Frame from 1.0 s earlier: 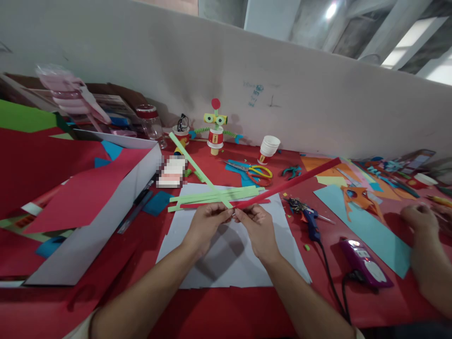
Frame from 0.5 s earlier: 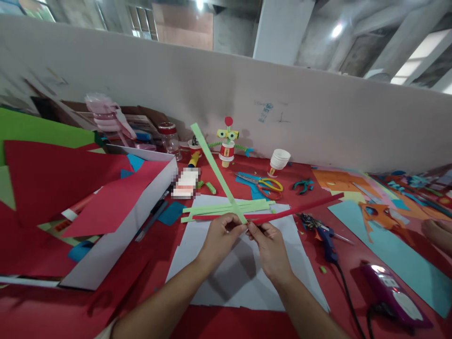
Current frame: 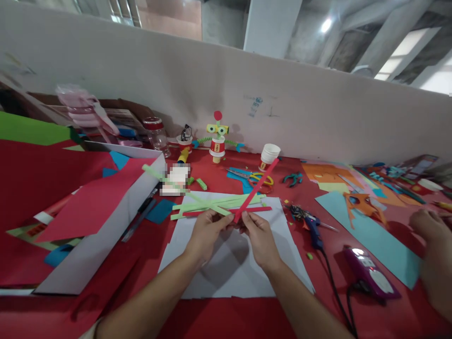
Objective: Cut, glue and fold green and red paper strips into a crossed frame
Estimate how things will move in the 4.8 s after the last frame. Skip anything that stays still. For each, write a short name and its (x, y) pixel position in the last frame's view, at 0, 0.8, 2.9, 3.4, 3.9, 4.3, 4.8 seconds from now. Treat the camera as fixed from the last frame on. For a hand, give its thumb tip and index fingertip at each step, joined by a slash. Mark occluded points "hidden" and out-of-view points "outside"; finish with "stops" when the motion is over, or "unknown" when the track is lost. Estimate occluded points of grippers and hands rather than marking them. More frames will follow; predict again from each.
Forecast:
joined green and red paper strips: (236, 217) (236, 216) (243, 217) (242, 216) (244, 211) (236, 216) (236, 221)
left hand: (237, 215)/(233, 218) (236, 216)/(226, 208) unknown
right hand: (243, 212)/(235, 222) (237, 220)/(236, 229) (243, 218)/(247, 220) (243, 215)/(245, 218) (245, 213)/(247, 214) (237, 218)/(235, 220) (235, 220)/(233, 217)

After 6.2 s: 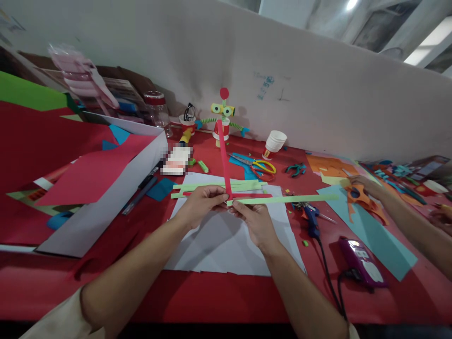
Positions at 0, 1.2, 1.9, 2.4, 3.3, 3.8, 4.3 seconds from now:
left hand: (232, 196)/(229, 198) (236, 205)/(234, 200) (235, 205)/(231, 202) (234, 201)/(230, 199) stops

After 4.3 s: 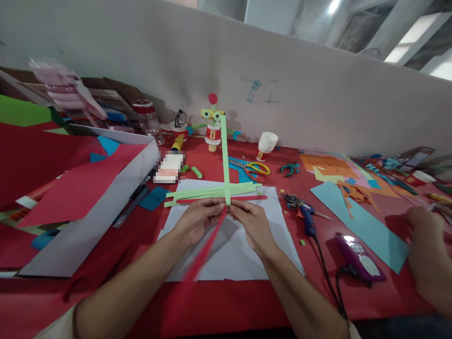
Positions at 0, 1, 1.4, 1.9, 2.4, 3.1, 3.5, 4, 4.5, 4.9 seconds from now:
joined green and red paper strips: (228, 204) (226, 201) (225, 203) (218, 203) (214, 197) (221, 200) stops
left hand: (228, 205)/(225, 203) (227, 203)/(223, 203) (230, 205)/(230, 208) (224, 203)/(219, 210) (218, 197)/(215, 199) (222, 200)/(217, 203) (225, 202)/(221, 200) stops
right hand: (230, 208)/(227, 202) (231, 203)/(228, 204) (230, 204)/(227, 205) (242, 196)/(236, 212) (260, 191)/(256, 192) (222, 205)/(222, 200) (227, 204)/(223, 200) stops

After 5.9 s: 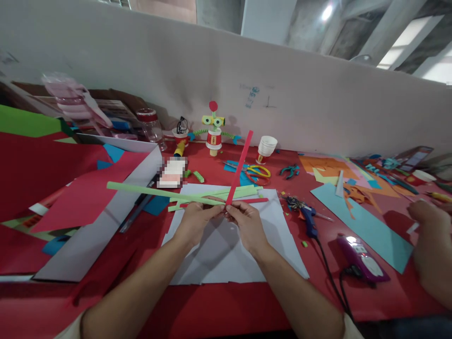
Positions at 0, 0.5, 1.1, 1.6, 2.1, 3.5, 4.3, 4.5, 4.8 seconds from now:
left hand: (227, 206)/(226, 205) (227, 207)/(223, 204) (227, 205)/(222, 202) (227, 204)/(221, 208) (227, 204)/(221, 206) (228, 204)/(215, 207) (226, 207)/(224, 205) stops

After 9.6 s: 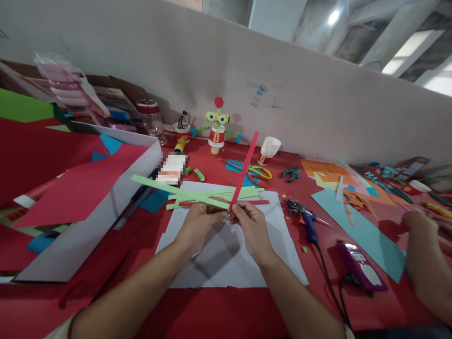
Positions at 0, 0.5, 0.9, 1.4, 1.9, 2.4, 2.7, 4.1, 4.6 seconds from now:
joined green and red paper strips: (231, 207) (230, 207) (230, 208) (226, 204) (227, 208) (221, 206) (223, 209) (232, 206) (230, 207)
left hand: (231, 211)/(230, 209) (229, 209)/(226, 205) (230, 208)/(226, 206) (229, 205)/(225, 201) (230, 208)/(228, 207) (226, 205)/(220, 204) (227, 207)/(220, 207) (231, 209)/(229, 209) (231, 211)/(225, 209)
right hand: (233, 205)/(231, 208) (233, 205)/(231, 208) (229, 209)/(228, 208) (230, 207)/(227, 208) (231, 206)/(229, 212) (227, 210)/(226, 210) (224, 215)/(224, 209) (234, 207)/(232, 208) (232, 208)/(231, 211)

